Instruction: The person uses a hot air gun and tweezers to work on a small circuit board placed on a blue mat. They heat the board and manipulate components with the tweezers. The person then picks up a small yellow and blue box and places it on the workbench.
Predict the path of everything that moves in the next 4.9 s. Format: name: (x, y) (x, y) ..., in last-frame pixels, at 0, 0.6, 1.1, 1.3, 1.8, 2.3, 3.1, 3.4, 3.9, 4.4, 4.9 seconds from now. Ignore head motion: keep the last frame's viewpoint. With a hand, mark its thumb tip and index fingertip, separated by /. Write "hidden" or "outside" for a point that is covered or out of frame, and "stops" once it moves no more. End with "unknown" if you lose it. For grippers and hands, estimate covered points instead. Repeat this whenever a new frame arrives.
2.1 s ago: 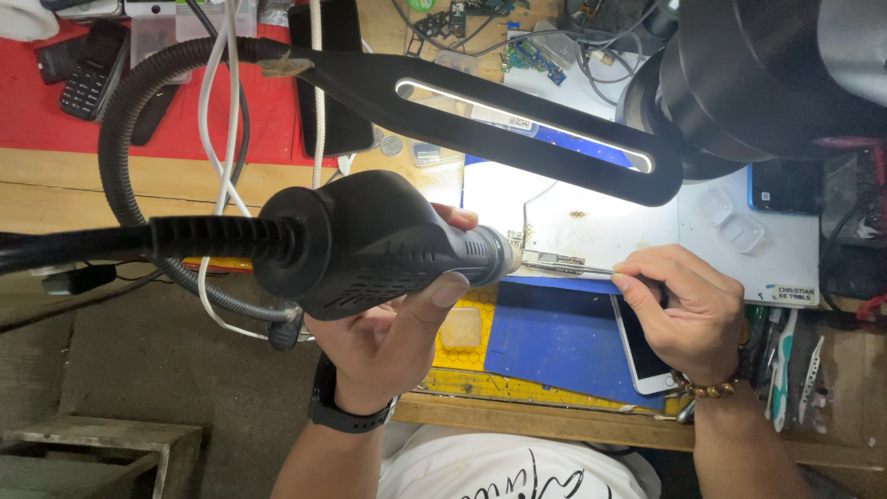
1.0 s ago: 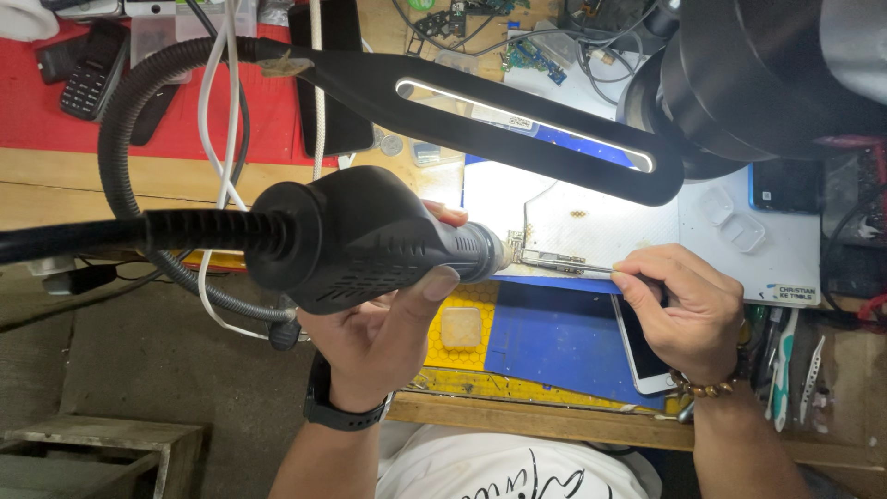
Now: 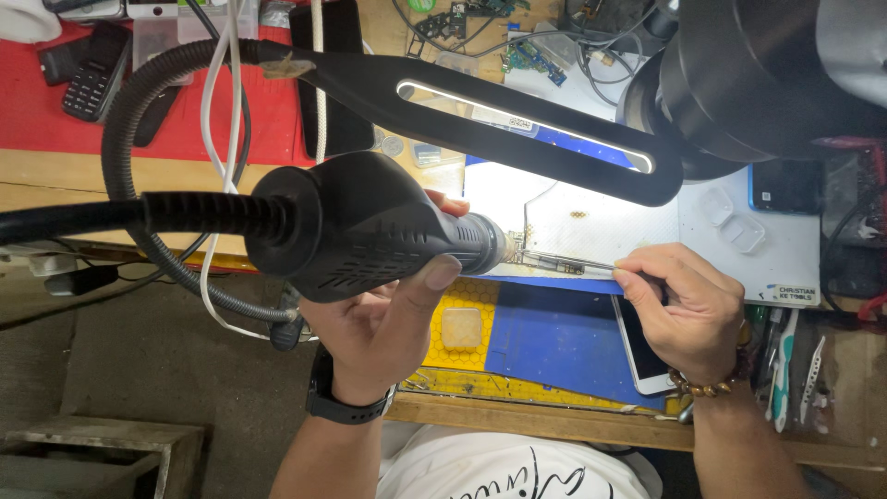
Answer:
black hot air gun: (369, 229) (368, 230) (405, 235) (437, 234) (511, 229) (441, 201) (436, 216) (507, 228) (470, 217) (480, 222) (494, 224)
metal tweezers: (596, 265) (596, 265) (621, 267) (623, 269) (645, 268) (646, 259) (645, 259) (642, 258) (638, 270) (636, 278) (633, 278)
left hand: (458, 268)/(428, 232) (459, 272)/(429, 236) (493, 281)/(466, 246) (517, 284)/(490, 241) (579, 282)/(556, 228) (519, 251)/(490, 202) (526, 268)/(512, 241) (572, 285)/(557, 247) (543, 270)/(525, 232) (555, 273)/(534, 225) (567, 280)/(552, 246)
right hand: (620, 266)/(624, 266) (621, 266)/(625, 266) (649, 267)/(650, 271) (655, 271)/(659, 273) (674, 271)/(677, 273) (677, 265)/(678, 266) (675, 265)/(677, 267) (672, 264)/(675, 266) (665, 272)/(667, 276) (660, 282)/(662, 281) (656, 280)/(660, 280)

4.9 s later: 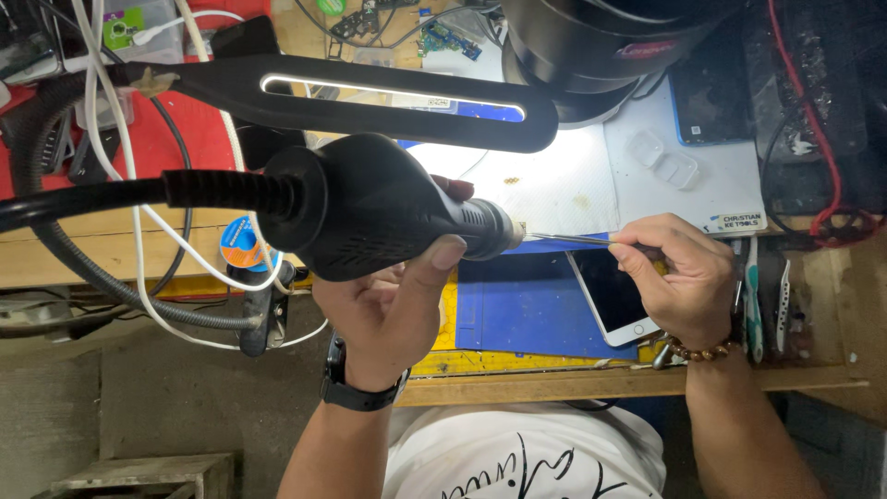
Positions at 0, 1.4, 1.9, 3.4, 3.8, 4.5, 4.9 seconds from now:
black hot air gun: (377, 207) (376, 208) (373, 208) (357, 217) (359, 218) (389, 217) (384, 218)
left hand: (463, 247)/(438, 217) (463, 249)/(435, 216) (463, 249)/(435, 216) (450, 249)/(421, 214) (452, 250)/(419, 212) (473, 258)/(449, 226) (473, 258)/(449, 229)

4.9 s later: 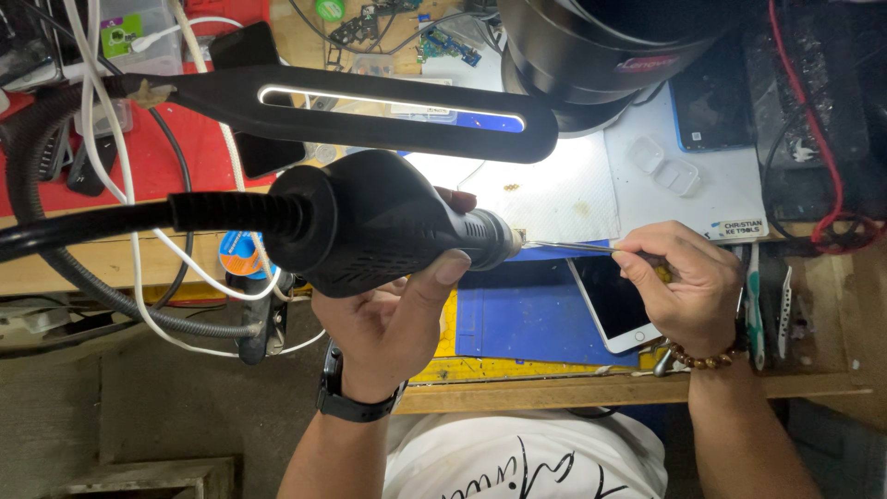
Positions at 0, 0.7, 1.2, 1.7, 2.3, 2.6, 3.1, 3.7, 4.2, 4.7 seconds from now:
black hot air gun: (381, 223) (376, 224) (331, 226) (372, 204) (339, 210) (263, 216) (243, 203) (270, 208) (363, 190) (382, 183)
metal tweezers: (593, 248) (592, 248) (590, 246) (591, 237) (599, 228) stops
left hand: (472, 263)/(447, 234) (467, 263)/(442, 230) (421, 254)/(386, 217) (450, 246)/(422, 217) (422, 252)/(394, 221) (358, 248)/(326, 217) (343, 234)/(310, 200) (373, 246)/(338, 217) (448, 236)/(419, 210) (463, 232)/(438, 211)
right hand: (620, 247)/(623, 246) (619, 247)/(622, 246) (615, 245)/(619, 245) (620, 235)/(624, 234) (627, 226)/(627, 233) (628, 227)/(629, 234) stops

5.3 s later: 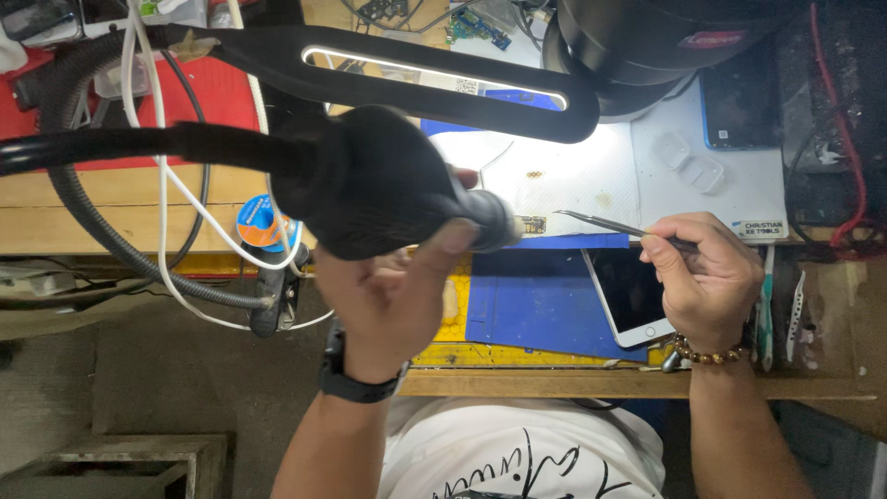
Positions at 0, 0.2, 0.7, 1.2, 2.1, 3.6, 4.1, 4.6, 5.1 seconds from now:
black hot air gun: (388, 184) (436, 171) (381, 183) (271, 181) (303, 143) (282, 170) (333, 170) (395, 144) (400, 165)
left hand: (470, 232)/(444, 196) (505, 223)/(487, 196) (465, 225)/(438, 193) (379, 212)/(345, 179) (394, 192)/(360, 152) (374, 210)/(333, 173) (422, 214)/(392, 184) (474, 196)/(451, 164) (476, 212)/(449, 178)

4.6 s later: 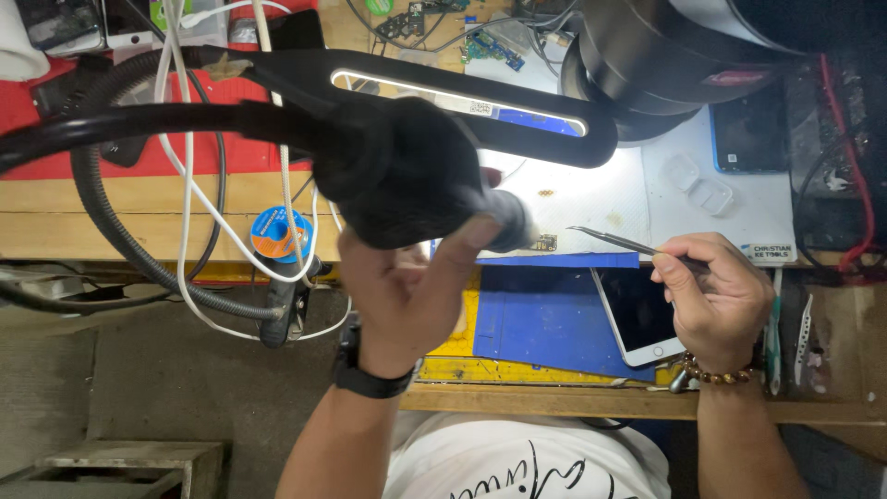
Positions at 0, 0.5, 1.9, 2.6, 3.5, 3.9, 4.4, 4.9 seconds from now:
black hot air gun: (416, 175) (421, 195) (356, 206) (419, 192) (399, 202) stops
metal tweezers: (633, 247) (627, 243) (629, 244) (614, 259) stops
left hand: (491, 226)/(470, 195) (493, 242)/(469, 209) (453, 245)/(426, 213) (499, 244)/(475, 208) (487, 250)/(459, 213) (487, 249)/(456, 207) (487, 250)/(459, 213) (486, 251)/(456, 215)
right hand: (660, 250)/(664, 250) (658, 248)/(659, 248) (657, 249)/(659, 247) (643, 259)/(648, 261) (640, 260)/(644, 264) stops

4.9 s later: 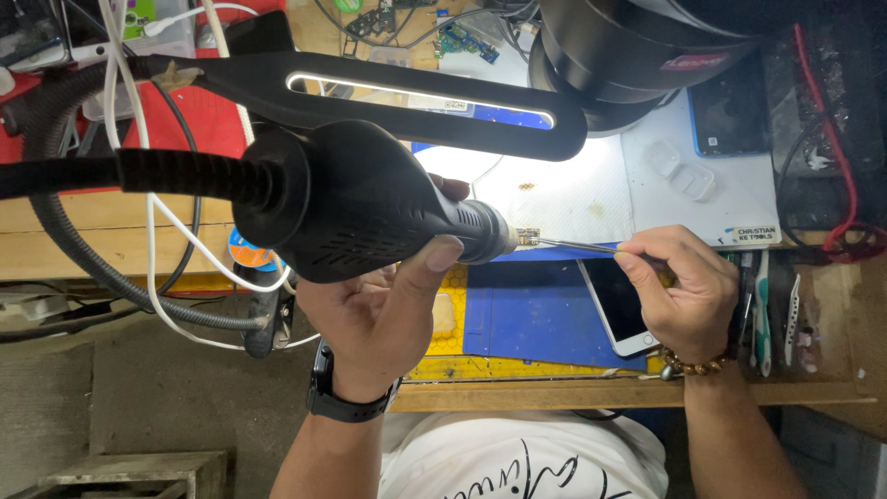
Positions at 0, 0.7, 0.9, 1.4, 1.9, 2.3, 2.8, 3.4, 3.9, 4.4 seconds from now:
left hand: (461, 249)/(428, 213) (456, 247)/(419, 208) (459, 248)/(426, 216) (454, 246)/(416, 204) (443, 234)/(414, 202) (448, 239)/(418, 207) stops

